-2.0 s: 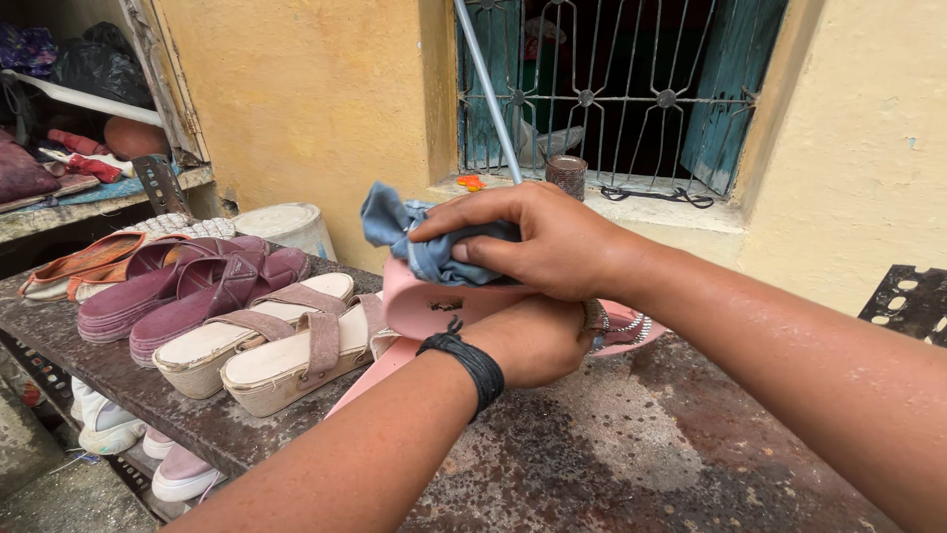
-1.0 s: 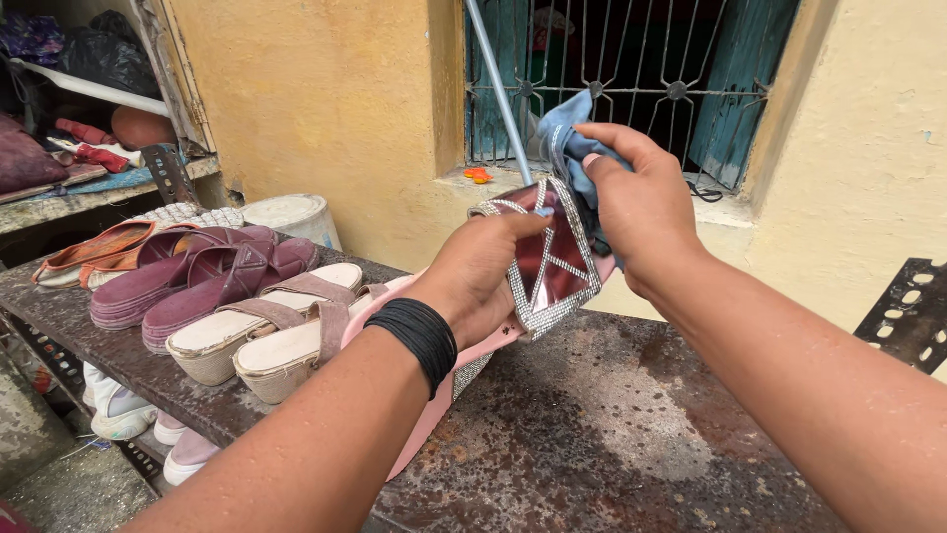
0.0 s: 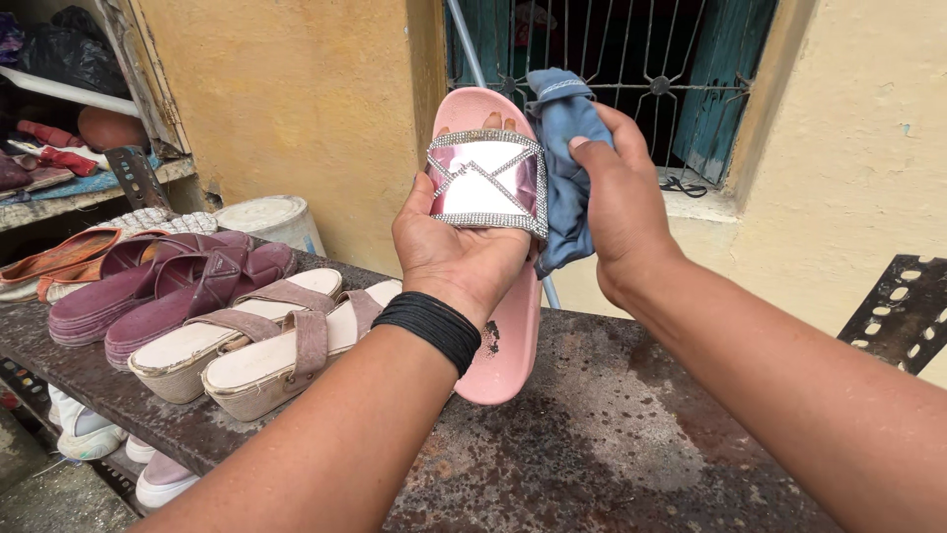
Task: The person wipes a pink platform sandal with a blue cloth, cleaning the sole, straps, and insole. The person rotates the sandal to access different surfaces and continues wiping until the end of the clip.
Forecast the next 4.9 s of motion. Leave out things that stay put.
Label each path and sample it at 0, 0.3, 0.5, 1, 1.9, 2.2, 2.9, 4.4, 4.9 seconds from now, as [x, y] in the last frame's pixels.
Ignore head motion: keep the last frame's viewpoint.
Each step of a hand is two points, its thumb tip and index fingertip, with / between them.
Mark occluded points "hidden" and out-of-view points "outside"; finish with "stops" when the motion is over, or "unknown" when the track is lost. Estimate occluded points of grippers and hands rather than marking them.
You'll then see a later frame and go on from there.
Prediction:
pink platform sandal with rhinestone strap: [488, 237] [461, 184] [467, 177] [467, 205] [476, 221] [479, 222] [498, 223] [517, 307] [518, 316]
blue cloth: [565, 166] [517, 292] [551, 191] [549, 202] [557, 166] [557, 178] [576, 109] [579, 176] [586, 207]
left hand: [424, 166]/[462, 127] [395, 122]/[432, 84] [404, 126]/[439, 83] [407, 142]/[440, 103] [417, 155]/[452, 118] [420, 162]/[454, 125] [437, 155]/[474, 122] [472, 221]/[511, 216] [485, 226]/[524, 219]
right hand: [576, 146]/[575, 113] [529, 296]/[550, 242] [557, 190]/[577, 126] [554, 213]/[566, 145] [558, 205]/[576, 150] [567, 183]/[581, 136] [587, 116]/[595, 76] [577, 178]/[573, 149] [538, 226]/[522, 163]

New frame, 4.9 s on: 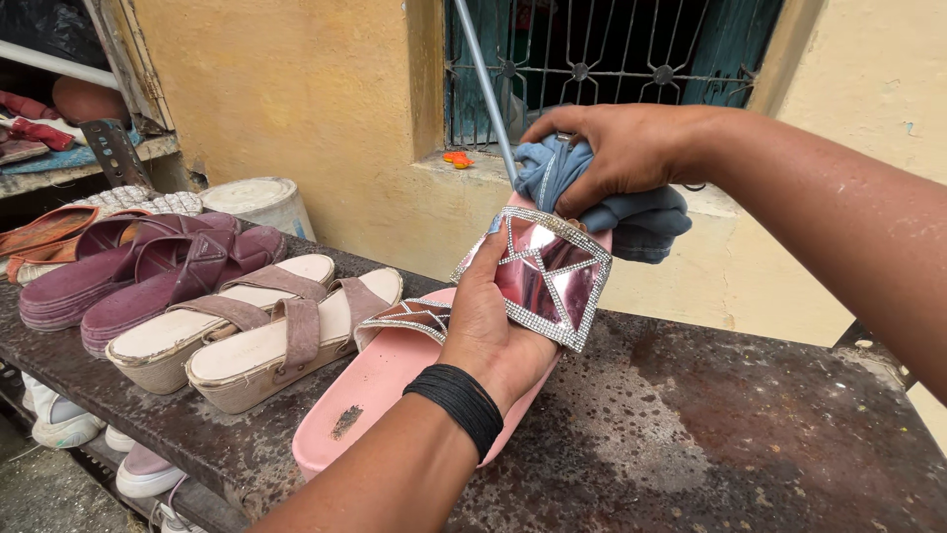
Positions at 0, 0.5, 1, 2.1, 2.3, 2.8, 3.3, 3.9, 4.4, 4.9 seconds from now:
pink platform sandal with rhinestone strap: [533, 314] [527, 310] [531, 311] [522, 312] [522, 315] [516, 305] [517, 312] [496, 271] [506, 223] [520, 297]
blue cloth: [604, 200] [581, 185] [619, 119] [608, 145] [570, 167] [571, 126] [564, 146] [563, 305] [573, 235] [589, 289]
left hand: [500, 218]/[540, 211] [489, 229]/[519, 218] [491, 227]/[522, 216] [487, 232]/[521, 221] [490, 231]/[522, 220] [457, 231]/[499, 217] [456, 240]/[494, 230] [423, 221]/[463, 186] [436, 166]/[489, 134] [431, 226]/[533, 202]
right hand: [554, 219]/[536, 151] [544, 190]/[561, 149] [606, 45]/[619, 37] [557, 177]/[570, 164] [547, 217]/[558, 141] [529, 164]/[577, 52] [580, 132]/[568, 126] [595, 323]/[589, 308] [632, 189]/[637, 176] [591, 268]/[594, 242]

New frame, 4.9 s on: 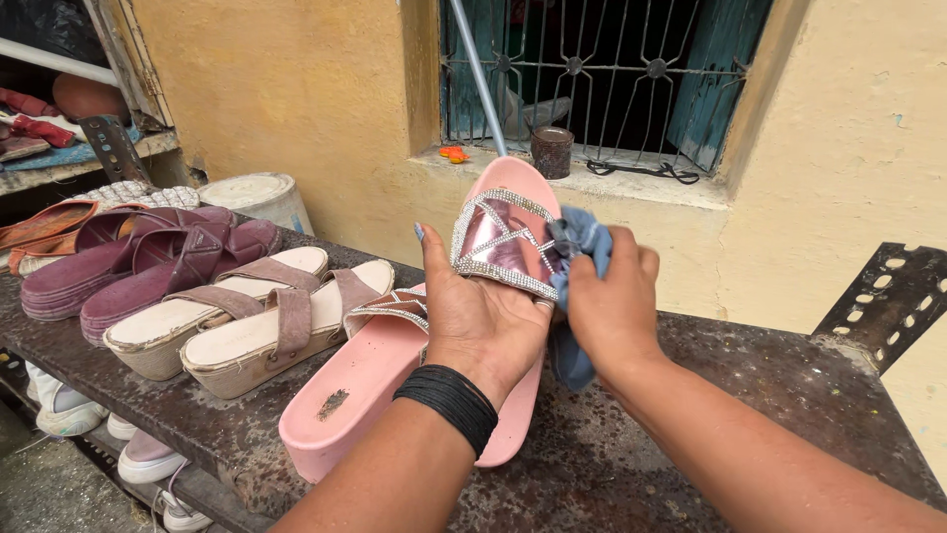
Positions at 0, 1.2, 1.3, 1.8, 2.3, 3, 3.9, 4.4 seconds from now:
pink platform sandal with rhinestone strap: [507, 289] [515, 249] [516, 251] [486, 246] [480, 239] [521, 285] [492, 258] [518, 307]
blue cloth: [577, 281] [549, 162] [539, 155] [519, 182] [526, 178] [515, 186] [536, 166] [512, 176]
left hand: [420, 221]/[520, 197] [352, 143]/[513, 107] [369, 141]/[529, 120] [336, 137]/[493, 121] [317, 119]/[497, 107] [383, 139]/[532, 145] [344, 130]/[509, 118] [391, 165]/[541, 161]
right hand: [578, 261]/[583, 236] [580, 193]/[545, 144] [559, 189]/[532, 142] [535, 240]/[506, 161] [536, 242]/[512, 164] [505, 219]/[473, 150] [516, 221]/[502, 167] [513, 226]/[493, 179]

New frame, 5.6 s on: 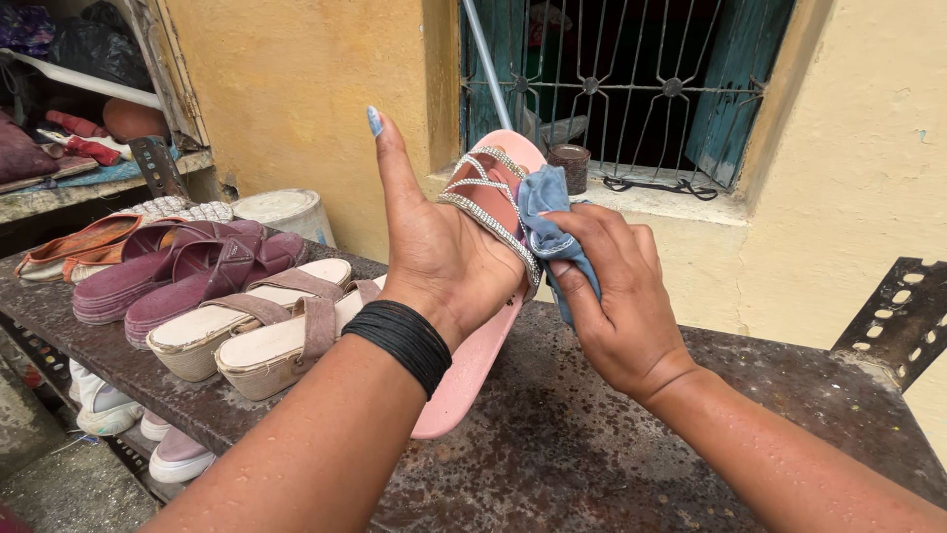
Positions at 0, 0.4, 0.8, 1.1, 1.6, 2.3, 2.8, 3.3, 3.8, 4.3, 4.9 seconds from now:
pink platform sandal with rhinestone strap: [488, 274] [496, 305] [515, 336] [481, 269] [464, 251] [473, 300] [509, 334] [486, 349] [518, 378] [561, 358] [574, 351]
blue cloth: [553, 230] [514, 209] [508, 188] [551, 233] [552, 266] [513, 251] [516, 234] [572, 294] [618, 331] [487, 348] [485, 384]
left hand: [360, 120]/[496, 141] [373, 149]/[513, 164] [435, 158]/[544, 169] [353, 121]/[497, 130] [328, 112]/[460, 121] [363, 155]/[499, 161] [459, 153]/[556, 178] [532, 246]/[587, 252] [509, 324]/[492, 315] [506, 434]/[469, 361] [555, 442]/[470, 337]
right hand: [555, 264]/[543, 213] [524, 257]/[504, 204] [496, 214]/[473, 175] [547, 258]/[533, 200] [559, 285]/[544, 245] [543, 271]/[508, 233] [520, 215]/[499, 175] [585, 287]/[592, 245] [622, 299]/[620, 272] [527, 358]/[502, 333] [517, 403]/[524, 391]

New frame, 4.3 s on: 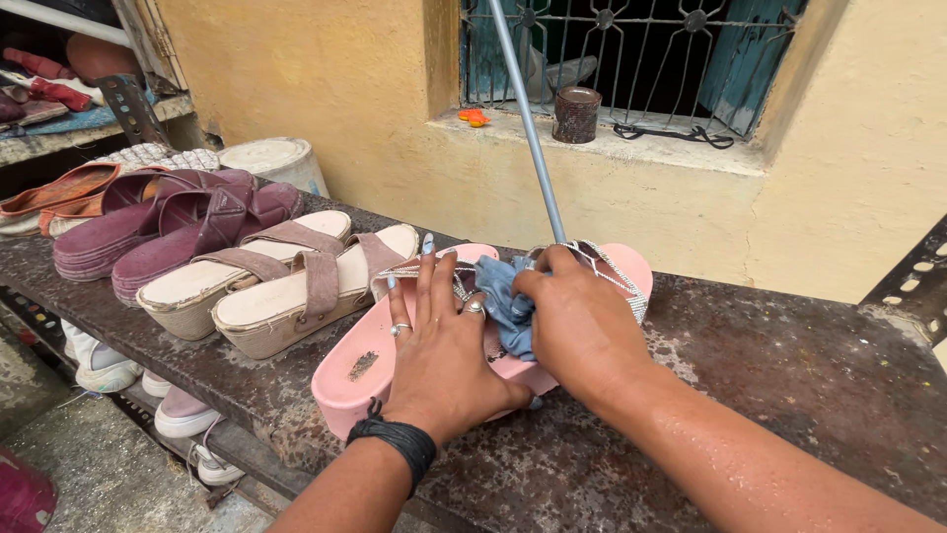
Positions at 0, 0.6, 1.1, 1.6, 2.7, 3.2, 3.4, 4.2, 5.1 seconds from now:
blue cloth: [506, 303] [505, 341] [527, 320] [554, 268] [559, 265] [562, 276] [563, 281] [594, 305] [594, 381]
left hand: [527, 392]/[486, 318] [581, 400]/[487, 292] [579, 395]/[504, 323] [575, 398]/[488, 305] [588, 393]/[529, 320] stops
right hand: [549, 314]/[522, 288] [540, 361]/[546, 348] [536, 336]/[554, 323] [579, 305]/[580, 299] [568, 324]/[572, 323] [580, 319]/[585, 317] [563, 342]/[569, 330] [533, 359]/[542, 353] [575, 346]/[578, 340]

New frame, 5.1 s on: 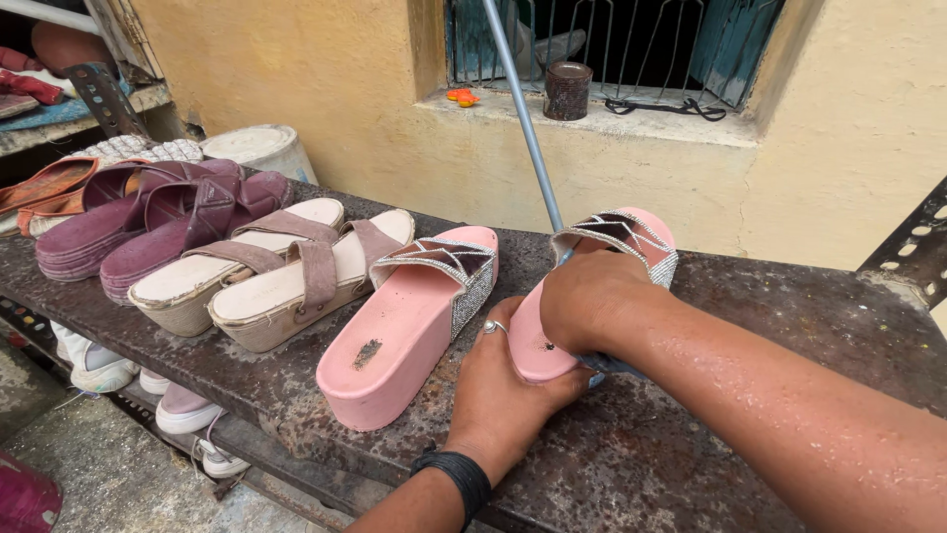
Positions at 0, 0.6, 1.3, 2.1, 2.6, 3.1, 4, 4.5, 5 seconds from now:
blue cloth: [599, 360] [600, 317] [600, 326] [594, 357] [603, 359] [600, 323] [610, 322] [605, 351] [605, 375]
right hand: [579, 326]/[581, 319] [581, 287]/[582, 288] [576, 274]/[576, 271] [567, 301]/[571, 296] [568, 308]/[570, 300] [572, 272]/[575, 272] [577, 277]/[582, 278] [568, 296]/[570, 292] [573, 329]/[573, 319]

